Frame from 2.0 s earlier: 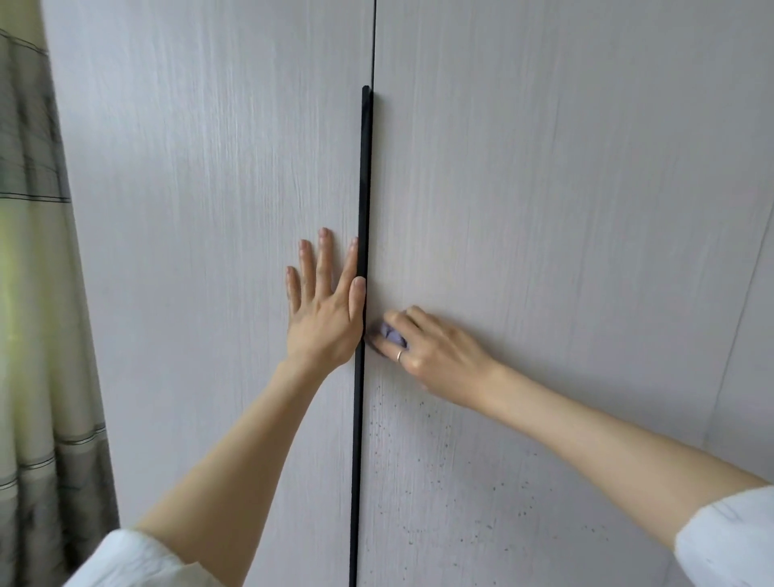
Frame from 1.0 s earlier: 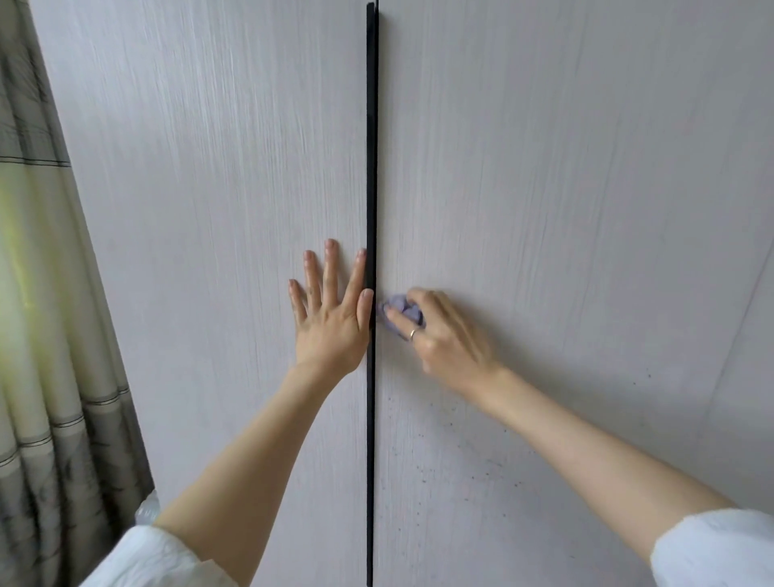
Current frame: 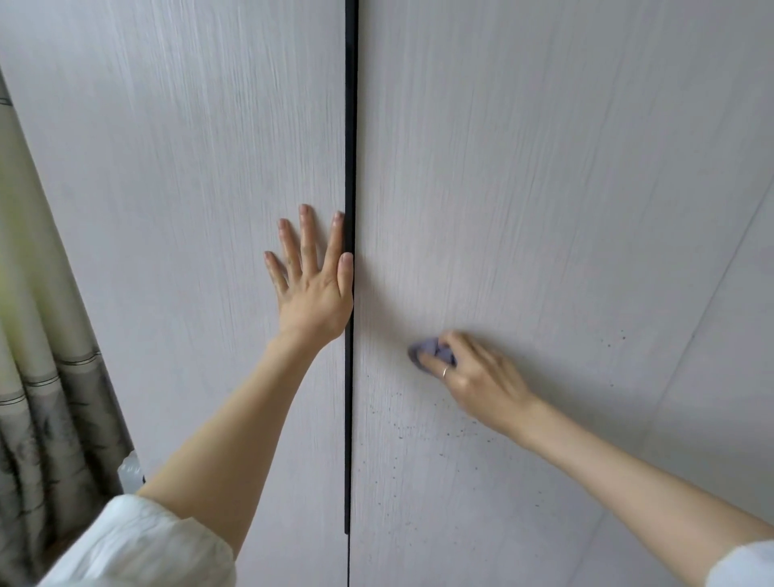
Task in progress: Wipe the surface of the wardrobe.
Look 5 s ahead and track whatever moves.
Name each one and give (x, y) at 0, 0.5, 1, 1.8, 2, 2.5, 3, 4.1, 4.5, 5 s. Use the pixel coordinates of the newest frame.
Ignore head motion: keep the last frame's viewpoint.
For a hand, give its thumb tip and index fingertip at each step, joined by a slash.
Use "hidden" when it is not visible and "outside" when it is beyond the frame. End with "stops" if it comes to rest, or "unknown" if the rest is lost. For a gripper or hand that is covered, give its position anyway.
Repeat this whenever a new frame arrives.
small purple cloth: (431, 355) (468, 387) (498, 411) (621, 281) (615, 339) (670, 266) (614, 415) (568, 446) (529, 467) (501, 448)
left hand: (343, 254)/(330, 213) (344, 275)/(328, 235) (344, 281)/(326, 245) (346, 285)/(326, 249) (346, 286)/(326, 249) (347, 287)/(326, 251) (346, 326)/(328, 290) (345, 334)/(327, 298) stops
right hand: (444, 359)/(421, 344) (474, 404)/(450, 388) (510, 431)/(489, 404) (623, 296)/(612, 271) (611, 351)/(604, 322) (681, 282)/(666, 251) (622, 436)/(603, 406) (574, 466)/(559, 440) (521, 475)/(520, 456) (487, 466)/(496, 442)

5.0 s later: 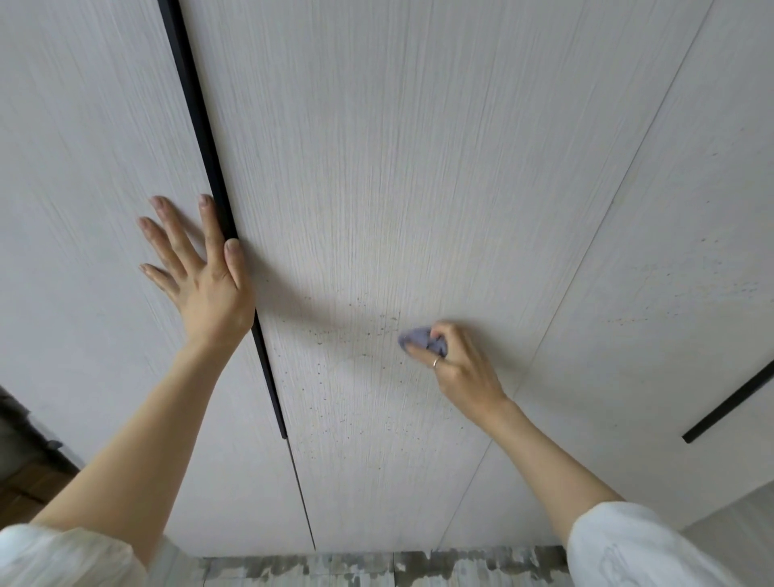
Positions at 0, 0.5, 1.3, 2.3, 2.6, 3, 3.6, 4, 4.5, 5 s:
small purple cloth: (422, 341) (402, 312) (359, 317) (299, 337) (275, 260) (281, 270) (291, 370) (289, 380) (299, 356) (336, 338)
left hand: (228, 238)/(198, 195) (228, 240)/(200, 198) (230, 246)/(202, 204) (230, 257)/(201, 215) (232, 258)/(205, 217) (230, 267)/(205, 224) (237, 321)/(221, 283) (245, 349)/(226, 315) (257, 369)/(243, 337) (266, 377)/(253, 352)
right hand: (406, 360)/(418, 336) (378, 329)/(401, 328) (341, 329)/(348, 326) (315, 351)/(292, 339) (280, 272)/(268, 246) (290, 280)/(272, 259) (298, 368)/(279, 362) (295, 381)/(278, 376) (320, 363)/(295, 351) (358, 348)/(330, 332)

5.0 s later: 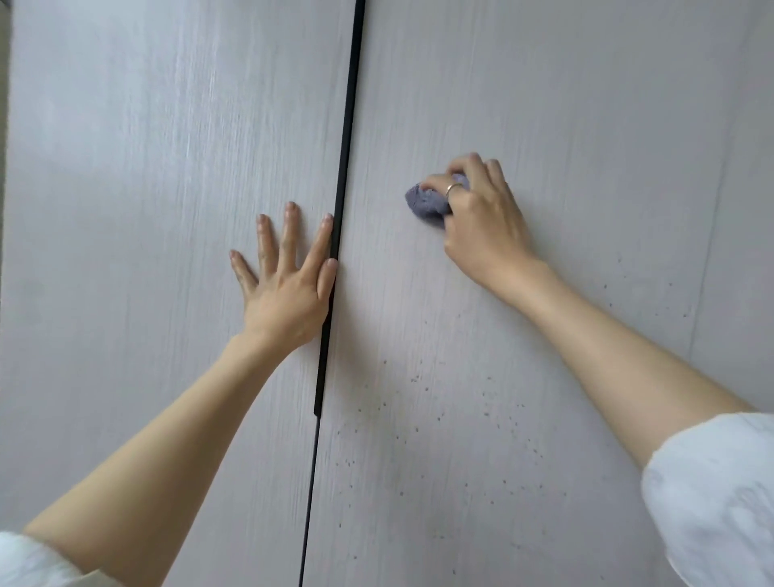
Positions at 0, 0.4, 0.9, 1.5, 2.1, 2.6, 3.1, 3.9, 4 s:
small purple cloth: (434, 198) (427, 341) (469, 333) (517, 376) (554, 346) (596, 361) (663, 229) (648, 385) (635, 429)
left hand: (329, 260)/(326, 212) (331, 278)/(323, 231) (329, 279)/(321, 233) (331, 280)/(324, 235) (332, 285)/(323, 240) (331, 285)/(323, 240) (330, 287)/(323, 241) (331, 292)/(323, 247) (330, 301)/(322, 256)
right hand: (460, 219)/(428, 187) (449, 355)/(426, 345) (496, 352)/(469, 335) (532, 383)/(501, 374) (559, 352)/(534, 332) (600, 380)/(578, 351) (653, 246)/(656, 208) (634, 402)/(638, 364) (630, 450)/(628, 413)

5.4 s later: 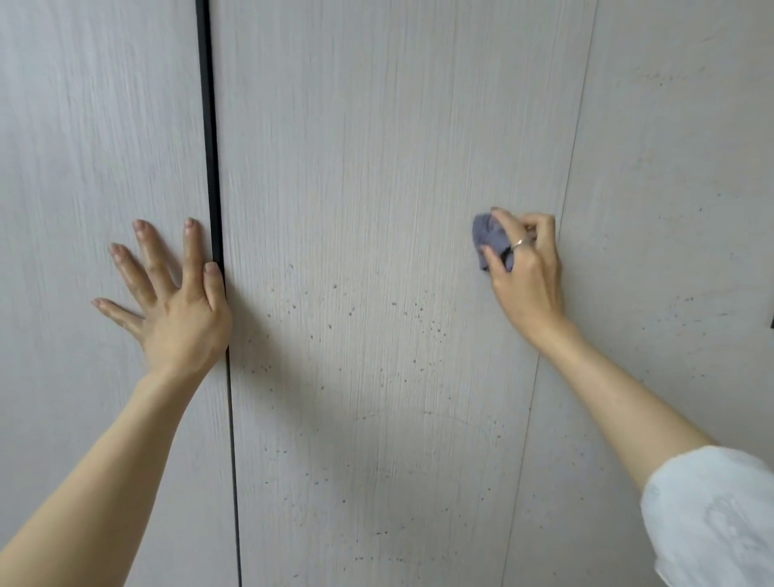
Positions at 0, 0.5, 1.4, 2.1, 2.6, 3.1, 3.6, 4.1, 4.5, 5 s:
small purple cloth: (496, 241) (475, 274) (340, 382) (310, 303) (264, 371) (245, 422) (263, 433) (303, 371) (321, 433) (369, 486)
left hand: (210, 267)/(189, 220) (210, 269)/(188, 222) (208, 271)/(189, 226) (209, 273)/(188, 227) (207, 285)/(183, 237) (195, 322)/(171, 277) (183, 365)/(157, 327) (184, 369)/(157, 330) (184, 372)/(156, 332) (197, 377)/(157, 344)
right hand: (485, 251)/(494, 215) (470, 281)/(463, 248) (367, 374)/(330, 381) (318, 307)/(299, 299) (270, 353)/(265, 365) (257, 414)/(241, 417) (259, 428)/(257, 423) (308, 377)/(297, 354) (323, 436)/(310, 434) (378, 478)/(359, 482)

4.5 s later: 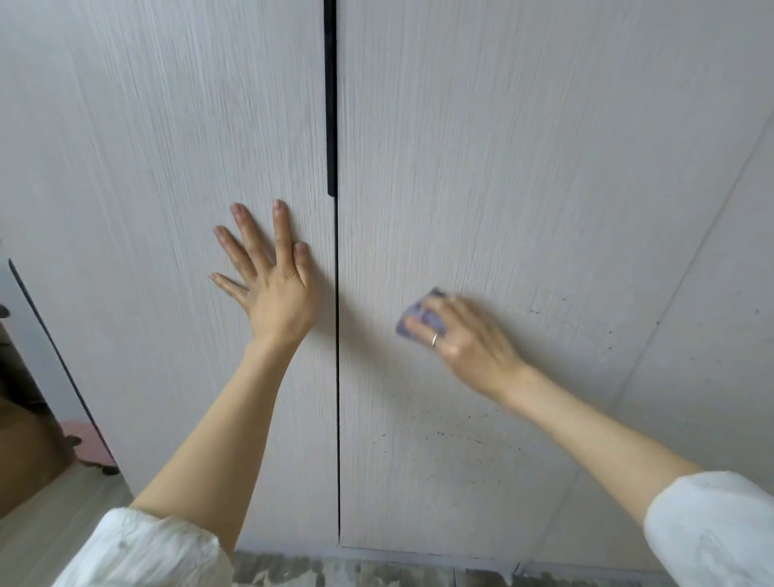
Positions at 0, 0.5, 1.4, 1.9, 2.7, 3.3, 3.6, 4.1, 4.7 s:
small purple cloth: (422, 317) (464, 373) (578, 284) (629, 282) (646, 297) (583, 389) (561, 423) (570, 403) (540, 396)
left hand: (297, 241)/(270, 198) (307, 248)/(271, 211) (329, 261)/(276, 242) (326, 268)/(278, 250) (329, 290)/(286, 272) (331, 339)/(297, 314) (328, 346)/(298, 320) (328, 384)/(302, 356) (331, 419)/(309, 390)
right hand: (424, 321)/(411, 317) (474, 368)/(453, 368) (579, 303)/(568, 274) (623, 292)/(620, 265) (642, 307)/(642, 286) (581, 391)/(585, 374) (554, 431)/(548, 413) (562, 401)/(566, 386) (530, 396)/(533, 376)

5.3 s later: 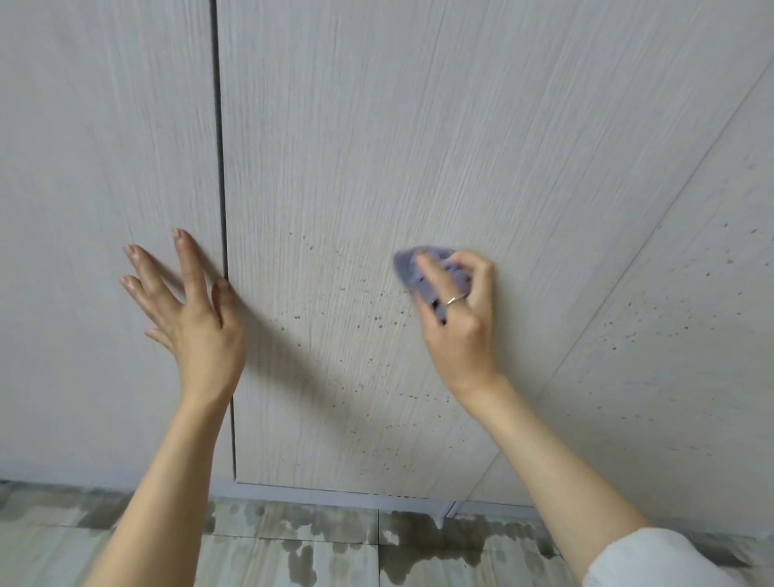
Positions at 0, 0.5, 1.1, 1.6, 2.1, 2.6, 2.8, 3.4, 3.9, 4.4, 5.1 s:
small purple cloth: (429, 277) (424, 239) (358, 218) (322, 193) (256, 279) (262, 428) (274, 360) (348, 357) (363, 408) (378, 441) (442, 397)
left hand: (218, 282)/(176, 226) (218, 288)/(176, 228) (220, 278)/(152, 227) (221, 278)/(139, 232) (211, 281)/(136, 232) (209, 301)/(142, 247) (213, 303)/(146, 254) (216, 306)/(147, 270) (216, 304)/(151, 271) (215, 309)/(148, 278) (214, 309)/(153, 284)
right hand: (412, 285)/(417, 254) (409, 241)/(423, 208) (356, 225)/(347, 197) (318, 203)/(315, 161) (275, 283)/(252, 258) (277, 421)/(273, 429) (291, 356)/(270, 347) (362, 362)/(346, 344) (373, 423)/(362, 396) (375, 445)/(389, 439) (441, 382)/(457, 388)

